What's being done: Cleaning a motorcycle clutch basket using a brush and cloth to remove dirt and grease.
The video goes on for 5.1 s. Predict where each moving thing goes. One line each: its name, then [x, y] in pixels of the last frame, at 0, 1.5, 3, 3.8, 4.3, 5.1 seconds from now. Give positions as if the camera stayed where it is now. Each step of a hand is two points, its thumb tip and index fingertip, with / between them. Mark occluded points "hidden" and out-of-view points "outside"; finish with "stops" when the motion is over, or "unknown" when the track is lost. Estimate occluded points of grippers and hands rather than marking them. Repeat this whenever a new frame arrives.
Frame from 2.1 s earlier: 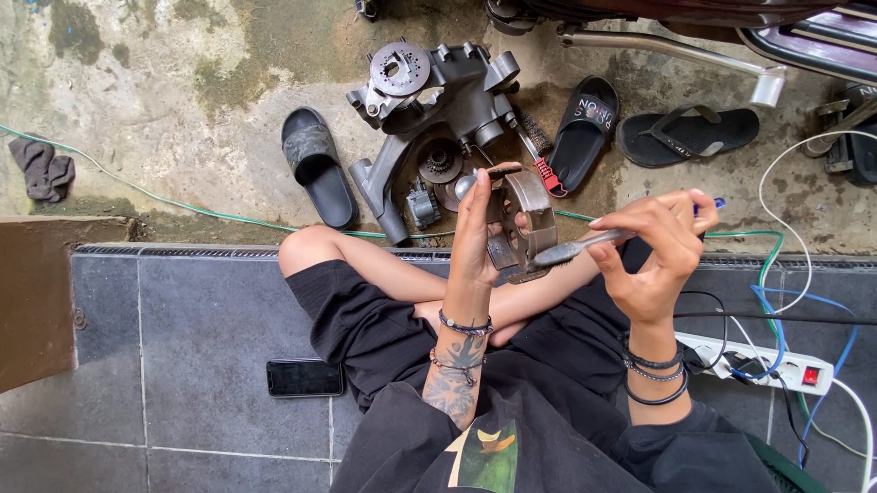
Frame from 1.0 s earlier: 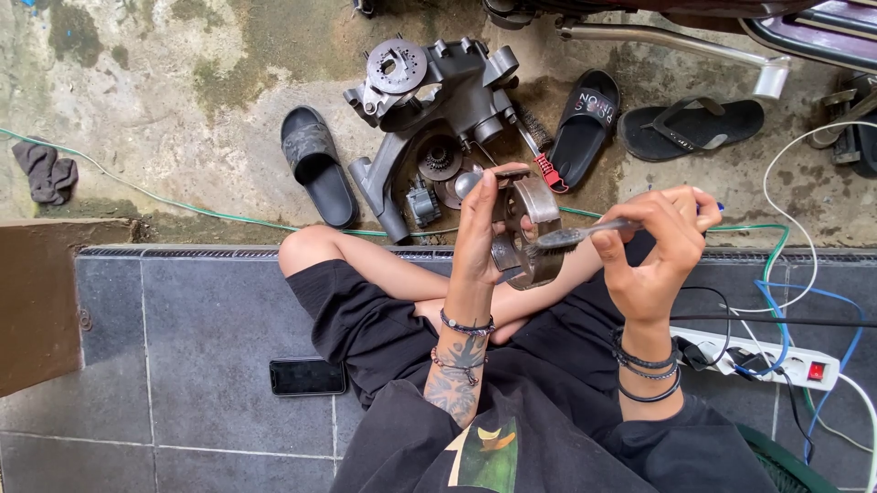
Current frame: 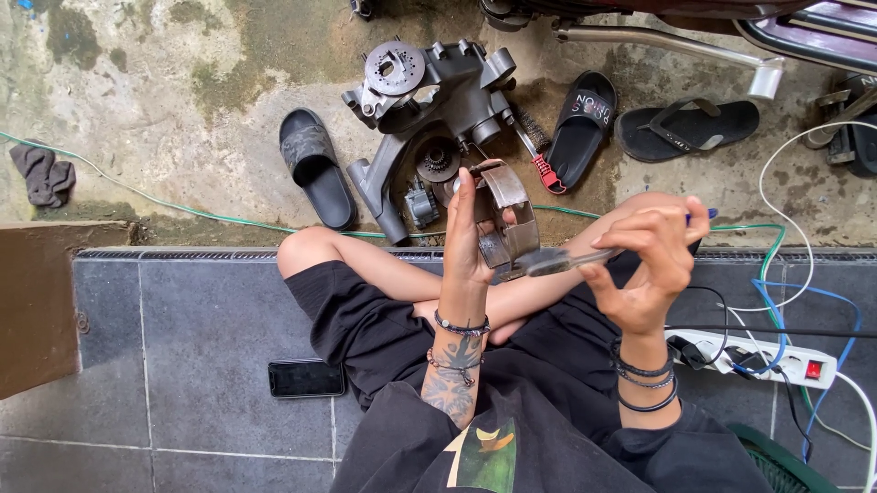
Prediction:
metal clutch basket: [504, 222] [523, 236] [508, 228] [505, 229] [497, 221] [506, 232]
toothbrush with blue tip: [614, 248] [619, 250] [629, 259] [624, 261] [586, 284] [543, 323]
left hand: [461, 169]/[491, 174] [482, 178]/[517, 173] [466, 175]/[505, 166] [463, 168]/[497, 170] [436, 178]/[472, 161] [454, 177]/[495, 168]
right hand: [571, 266]/[591, 243] [570, 267]/[588, 251] [580, 274]/[596, 258] [575, 281]/[592, 256] [577, 283]/[565, 288] [547, 331]/[520, 338]

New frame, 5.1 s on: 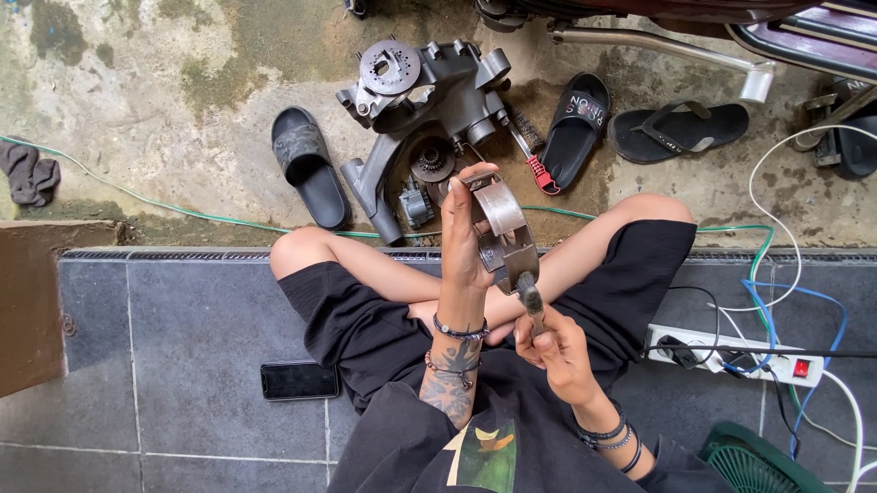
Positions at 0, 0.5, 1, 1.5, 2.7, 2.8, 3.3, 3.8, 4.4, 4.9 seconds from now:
metal clutch basket: [503, 233] [486, 234] [494, 238] [489, 231] [484, 234] [474, 229] [468, 224] [461, 217] [389, 248] [347, 263]
toothbrush with blue tip: [539, 323] [527, 318] [510, 339] [533, 311] [541, 299] [531, 304] [524, 305] [519, 308] [497, 317] [454, 300]
left hand: [452, 178]/[491, 170] [435, 182]/[476, 172] [440, 187]/[479, 176] [434, 184]/[473, 172] [424, 186]/[464, 173] [414, 185]/[451, 170] [410, 186]/[444, 168] [404, 173]/[442, 166] [318, 204]/[363, 178] [284, 233]/[322, 202]
right hand: [543, 331]/[515, 339] [530, 328]/[517, 346] [514, 348]/[488, 346] [535, 326]/[516, 342] [545, 308]/[517, 331] [539, 314]/[514, 339] [527, 319]/[511, 338] [530, 320]/[506, 338] [501, 334]/[483, 334] [461, 318]/[444, 320]

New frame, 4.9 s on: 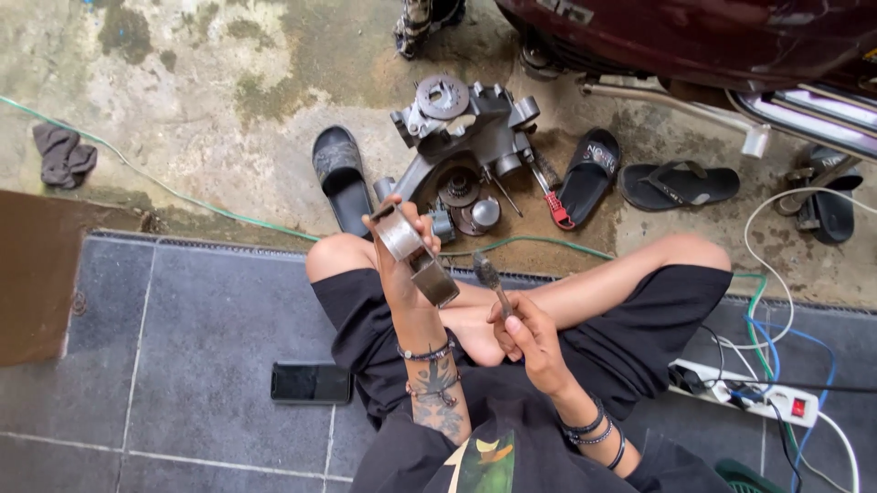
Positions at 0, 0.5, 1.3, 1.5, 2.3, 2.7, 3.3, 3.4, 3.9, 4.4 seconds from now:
metal clutch basket: [414, 256] [380, 246] [375, 243] [381, 242] [422, 227] [428, 221] [424, 230] [420, 232] [426, 234] [429, 234]
toothbrush with blue tip: [504, 301] [538, 227] [484, 118] [492, 114] [565, 237] [563, 239] [505, 239] [509, 242] [562, 220] [562, 217]
toothed clutch plate ring: [441, 97] [441, 97] [449, 97] [458, 72] [545, 228] [540, 217] stops
silver piston: [485, 214] [485, 214] [485, 214] [485, 214] [485, 214] [485, 214] [492, 232] [498, 233] [552, 213] [551, 215]
red-handled wire brush: [550, 192] [550, 192] [550, 192] [550, 192] [550, 192] [550, 192] [550, 192] [550, 192] [562, 186] [572, 199]
left hand: [361, 223]/[399, 198] [337, 220]/[358, 195] [348, 223]/[357, 202] [354, 223]/[364, 203] [380, 204]/[405, 187] [389, 198]/[414, 185] [383, 207]/[407, 193] [382, 210]/[405, 195] [387, 211]/[410, 197] [389, 211]/[413, 198]
right hand: [511, 317]/[492, 320] [522, 203]/[521, 216] [460, 123]/[464, 130] [470, 110]/[475, 119] [553, 247]/[559, 247] [554, 246]/[560, 247] [487, 255]/[486, 230] [493, 256]/[493, 232] [546, 228]/[552, 204] [546, 227]/[553, 202]

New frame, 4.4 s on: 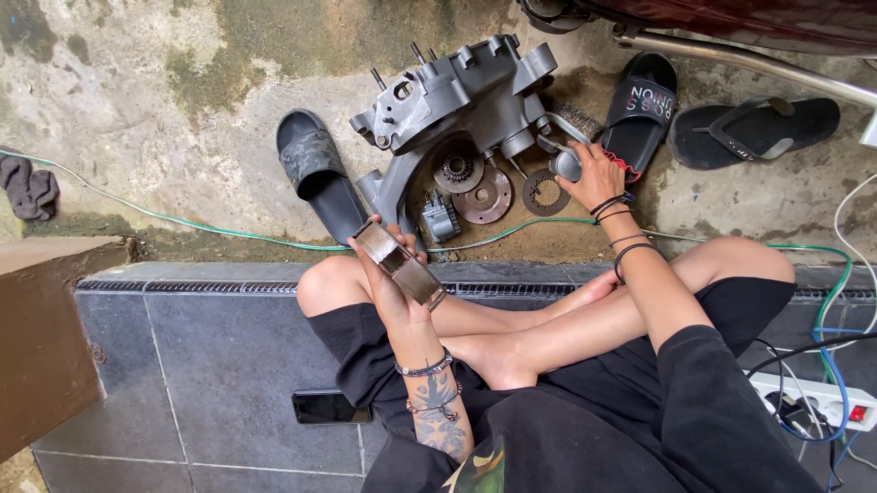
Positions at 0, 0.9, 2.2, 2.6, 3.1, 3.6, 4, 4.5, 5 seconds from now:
toothbrush with blue tip: [581, 164] [529, 181] [564, 213] [560, 219] [574, 207] [531, 197] [525, 175] [501, 212] [486, 217]
clutch hub disc with gear: [458, 167] [458, 167] [565, 212] [560, 214] [580, 205] [535, 189] [521, 163] stops
left hand: [344, 246]/[373, 219] [348, 239]/[376, 213] [333, 246]/[358, 219] [338, 243]/[366, 219] [342, 241]/[368, 217] [342, 242]/[368, 217] [340, 240]/[365, 217] [345, 234]/[374, 218] [337, 228]/[378, 216]
right hand: [561, 178]/[570, 145] [518, 188]/[526, 180] [565, 211]/[558, 198] [555, 210]/[544, 203] [567, 200]/[556, 194] [534, 202]/[518, 181] [524, 178]/[511, 158] [504, 213]/[490, 199] [499, 224]/[483, 203]

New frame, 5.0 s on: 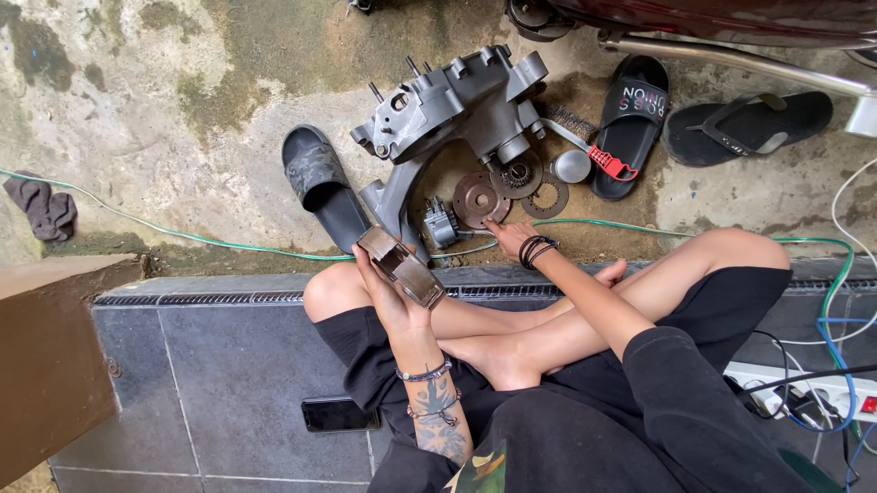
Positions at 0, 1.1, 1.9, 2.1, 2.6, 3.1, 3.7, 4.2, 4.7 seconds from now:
metal clutch basket: [401, 268] [491, 253] [489, 249] [492, 254] [492, 262] [492, 264] [503, 267] [490, 265] [491, 268]
toothbrush with blue tip: [491, 233] [581, 289] [568, 306] [574, 312] [573, 300] [574, 299] [591, 301] [587, 308] [616, 324]
left hand: [341, 247]/[381, 235] [430, 220]/[461, 214] [424, 228]/[457, 218] [424, 232]/[456, 221] [426, 239]/[451, 210] [418, 246]/[441, 216] [432, 246]/[460, 220] [414, 248]/[445, 222] [410, 243]/[448, 236]
right hand: [504, 239]/[487, 220] [599, 295]/[567, 303] [581, 306]/[547, 305] [590, 312]/[555, 317] [583, 307]/[560, 326] [584, 309]/[555, 323] [600, 312]/[575, 328] [592, 314]/[573, 333] [607, 332]/[604, 325]

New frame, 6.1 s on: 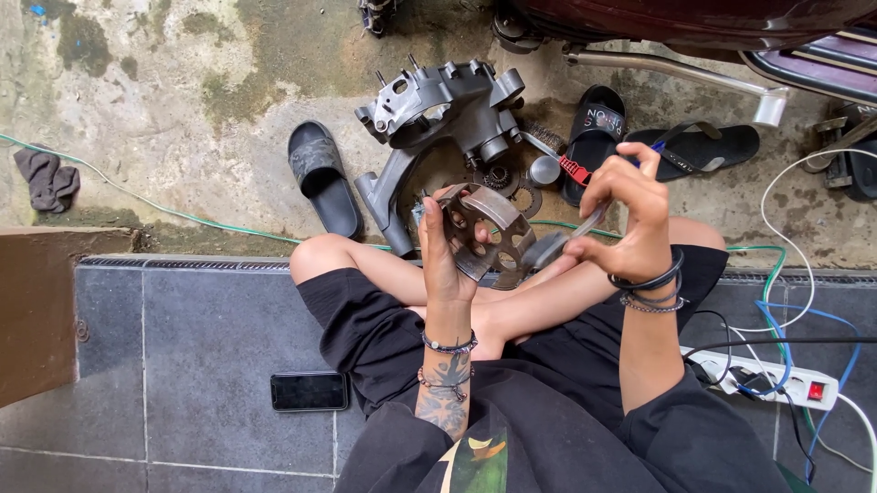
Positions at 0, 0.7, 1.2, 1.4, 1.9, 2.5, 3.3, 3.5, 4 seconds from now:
metal clutch basket: [486, 237] [490, 240] [486, 240] [480, 238] [473, 235] [482, 235] [479, 221] [473, 210] [469, 205]
toothbrush with blue tip: [593, 216] [592, 225] [583, 234] [581, 230] [571, 238] [578, 241] [566, 248] [586, 242] [585, 257]
left hand: [423, 199]/[457, 189] [427, 204]/[462, 195] [421, 204]/[460, 193] [418, 201]/[457, 194] [411, 204]/[448, 193] [419, 197]/[455, 186] [416, 203]/[450, 189] [399, 199]/[441, 185] [394, 235]/[414, 201]
right hand: [555, 254]/[582, 218] [550, 269]/[581, 227] [544, 274]/[572, 239] [541, 267]/[571, 230] [538, 264]/[564, 235] [547, 267]/[569, 237] [543, 264]/[565, 241] [587, 249]/[584, 240] [594, 266]/[560, 258]

